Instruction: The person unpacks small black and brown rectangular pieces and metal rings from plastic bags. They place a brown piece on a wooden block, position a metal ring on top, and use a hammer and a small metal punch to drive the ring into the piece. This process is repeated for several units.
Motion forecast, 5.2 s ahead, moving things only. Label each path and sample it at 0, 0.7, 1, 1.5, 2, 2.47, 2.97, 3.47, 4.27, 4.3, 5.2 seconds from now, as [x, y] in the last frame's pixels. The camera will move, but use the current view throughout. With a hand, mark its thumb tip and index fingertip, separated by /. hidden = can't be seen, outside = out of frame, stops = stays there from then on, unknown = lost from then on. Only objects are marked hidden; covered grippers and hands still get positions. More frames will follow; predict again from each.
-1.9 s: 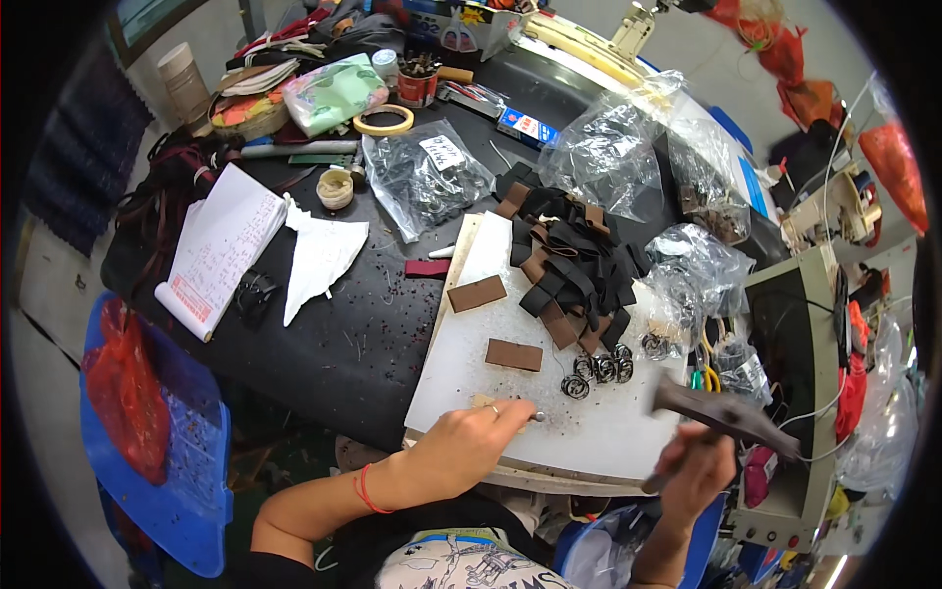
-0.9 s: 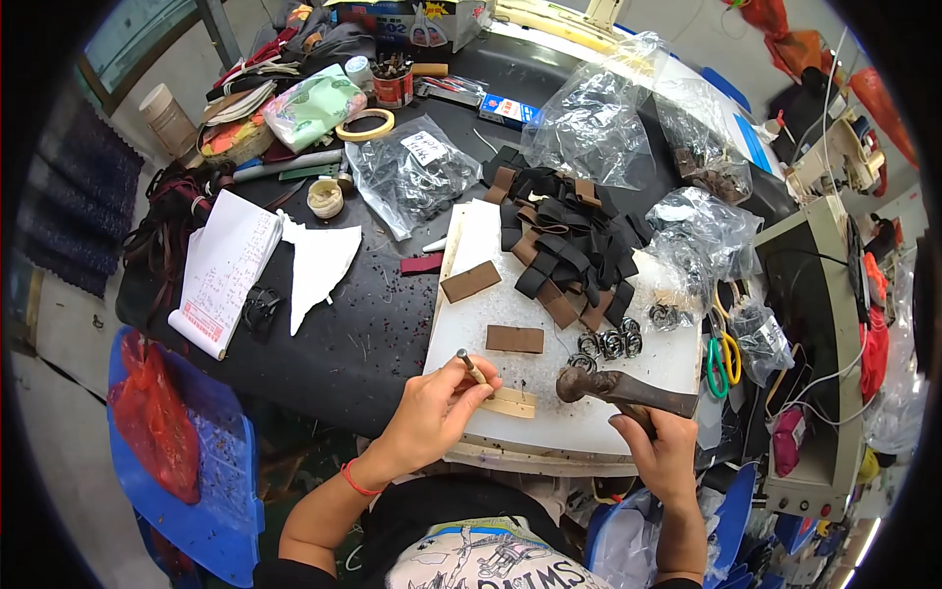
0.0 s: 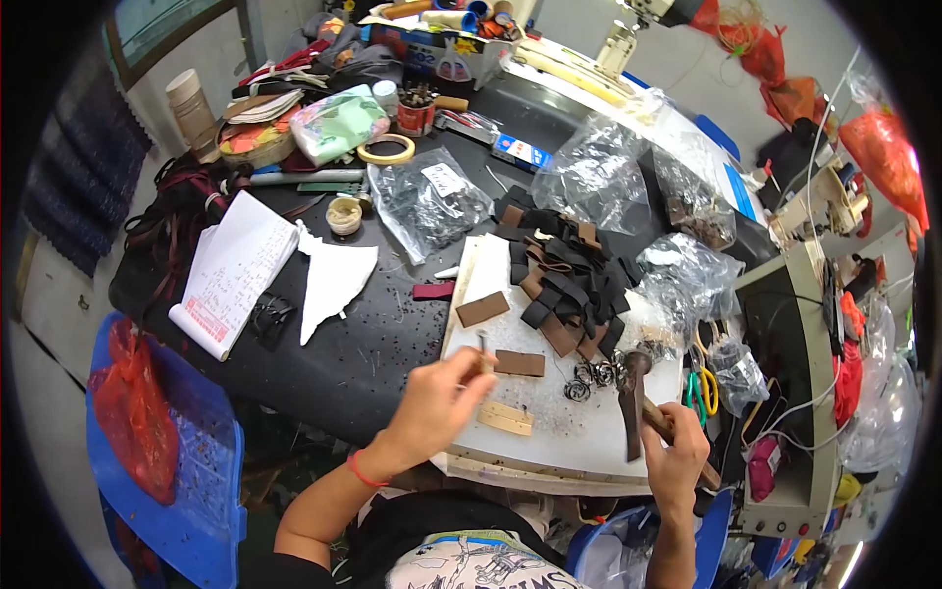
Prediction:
small metal punch: [483, 353] [391, 310] [391, 310] [391, 310] [391, 310] [391, 310] [391, 310] [391, 310] [391, 310] [391, 310] [426, 347]
tan rectangular template with holes: [505, 418] [519, 398] [509, 386] [508, 406] [531, 416] [537, 425] [538, 414] [535, 422] [530, 413] [530, 413] [502, 408]
dark metal ring ornament: [577, 390] [577, 390] [573, 398] [594, 384] [536, 436] [542, 429] [553, 420] [548, 422] [539, 425] [541, 425] [562, 385]
left hand: [485, 379]/[483, 361] [498, 408]/[505, 396] [495, 386]/[493, 357] [497, 401]/[499, 385] [517, 422]/[521, 407] [522, 433]/[530, 414] [525, 440]/[536, 425] [521, 419]/[533, 413] [517, 416]/[527, 408] [514, 417]/[524, 413] [435, 358]/[435, 342]
right hand: [642, 425]/[661, 413] [589, 399]/[596, 359] [568, 397]/[583, 371] [585, 399]/[597, 373] [533, 447]/[540, 431] [535, 437]/[551, 410] [542, 440]/[564, 420] [523, 446]/[538, 429] [530, 438]/[537, 426] [531, 439]/[537, 427] [657, 423]/[671, 409]

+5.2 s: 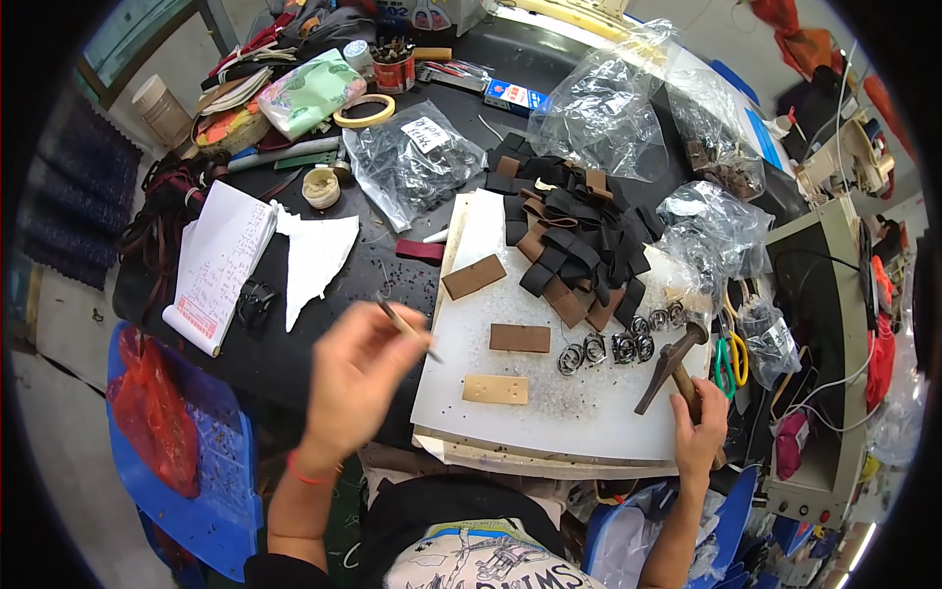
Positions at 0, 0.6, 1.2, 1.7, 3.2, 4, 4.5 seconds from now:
hammer with wooden handle: [686, 386] [670, 391] [618, 393] [645, 392] [676, 390] stops
small metal punch: [405, 327] [454, 364] [461, 351] [488, 353] [376, 300] stops
tan rectangular template with holes: [496, 389] [496, 389] [496, 389] [496, 389] [498, 388] [544, 407] [547, 405]
dark metal ring ornament: [571, 359] [571, 359] hidden hidden [578, 348] [539, 430] [541, 420]
left hand: [415, 339]/[416, 321] [463, 375]/[468, 367] [474, 373]/[477, 354] [500, 373]/[503, 354] [473, 396]/[477, 377] [512, 421]/[527, 393] [518, 430]/[535, 401]
right hand: [682, 395]/[697, 379] [662, 410]/[666, 403] [602, 417]/[618, 398] [630, 415]/[638, 403] [585, 373]/[581, 340] [541, 440]/[558, 425] [546, 430]/[563, 410]

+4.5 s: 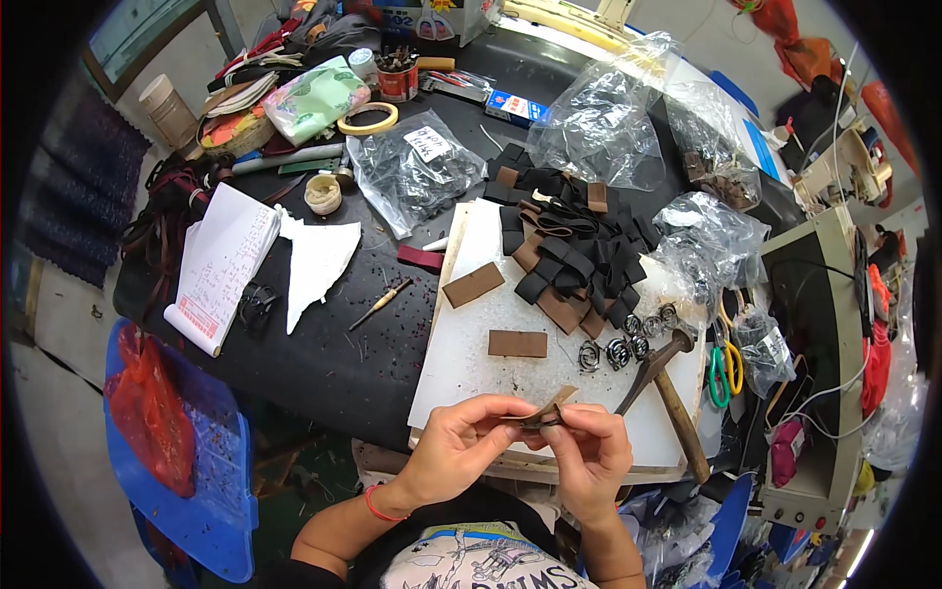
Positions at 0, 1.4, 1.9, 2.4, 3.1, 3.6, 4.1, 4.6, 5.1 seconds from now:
tan rectangular template with holes: [545, 409] [542, 430] [550, 428] [544, 410] [523, 406] [516, 418] [531, 355] [517, 385] [500, 375]
dark metal ring ornament: [539, 424] [526, 433] [534, 433] [532, 420] [525, 406] [530, 418] [564, 383] [595, 348] [595, 348]
left hand: [516, 433]/[533, 405] [511, 451]/[524, 421] [517, 445]/[522, 422] [515, 438]/[522, 415] [501, 424]/[512, 403] [499, 428]/[509, 412] [504, 363]/[506, 327] [485, 409]/[492, 334] [474, 403]/[486, 382]
right hand: [543, 434]/[560, 415] [531, 448]/[546, 422] [539, 445]/[553, 422] [526, 442]/[531, 418] [538, 412]/[556, 389] [524, 433]/[537, 392] [563, 354]/[573, 321] [546, 384]/[546, 375] [529, 382]/[532, 375]

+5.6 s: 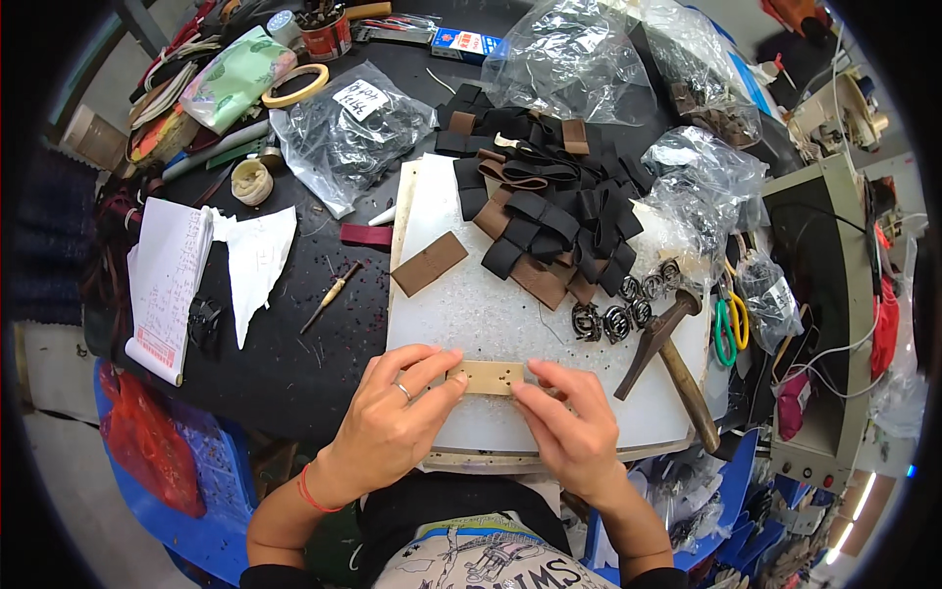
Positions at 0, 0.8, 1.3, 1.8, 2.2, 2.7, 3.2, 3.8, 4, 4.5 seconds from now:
hammer with wooden handle: [677, 364] [677, 364] [677, 364] [677, 364] [671, 358] [656, 355] [578, 397] [579, 393] [630, 378] [570, 380]
small metal punch: [331, 296] [331, 296] [394, 322] [475, 353] [512, 366] [490, 347] [466, 327] [477, 370] [506, 378] hidden
left hand: [445, 402]/[458, 380] [382, 359]/[375, 326] [377, 342]/[375, 319] [484, 365]/[481, 350] [504, 382]/[505, 362] [498, 383]/[530, 360] [475, 347]/[473, 331] [470, 373]/[473, 358] [480, 380]/[489, 363] [476, 375]/[479, 353]
right hand: [528, 403]/[522, 383] [528, 408]/[519, 381] [524, 410]/[518, 378] [520, 409]/[516, 381] [674, 374]/[688, 361] [682, 395]/[692, 391] [577, 426]/[619, 420] [580, 423]/[620, 419] [624, 416]/[658, 401] [577, 415]/[617, 405]

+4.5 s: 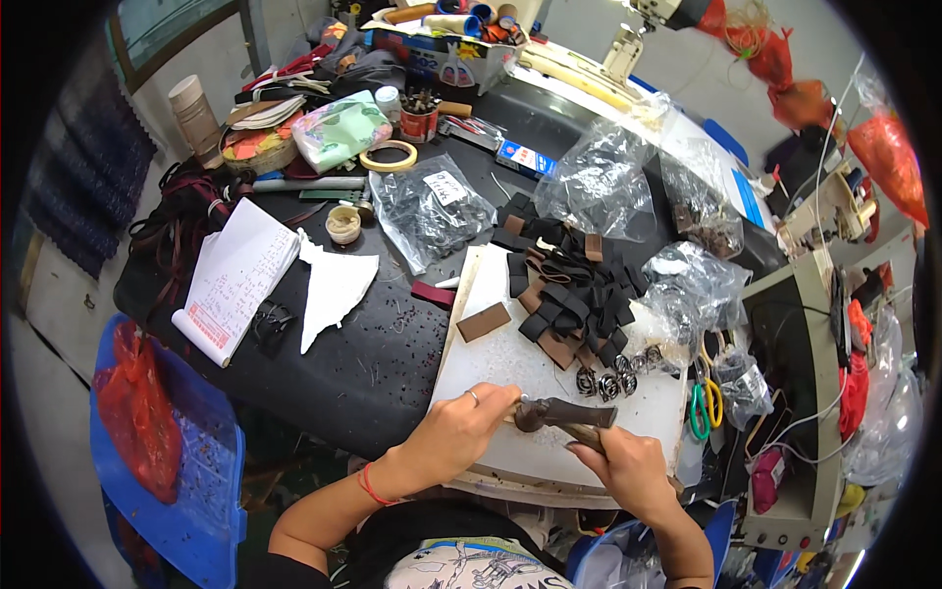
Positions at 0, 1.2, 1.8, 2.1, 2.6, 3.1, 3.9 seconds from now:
hammer with wooden handle: [571, 423] [731, 415] [666, 424] [666, 432] stops
small metal punch: hidden [520, 408] [441, 318] [411, 323] stops
tan rectangular template with holes: [511, 412] [511, 412] [511, 412] [513, 409] [487, 331] stops
brown rectangular piece: hidden hidden hidden [523, 414] [517, 421] [523, 425] [526, 435]
dark metal ring ornament: [586, 383] [586, 383] [586, 383] [581, 378] [583, 432] [525, 446] [532, 447]
left hand: [501, 410]/[508, 392] [500, 419]/[511, 402] [433, 349]/[435, 327] [491, 400]/[499, 385] [495, 424]/[525, 406] [516, 412]/[526, 410] [515, 450]/[520, 425]
right hand: [574, 451]/[606, 447] [647, 436]/[656, 436] [635, 427]/[647, 417] [577, 388]/[588, 365] [565, 428]/[580, 416] [528, 458]/[537, 442] [536, 440]/[549, 424]

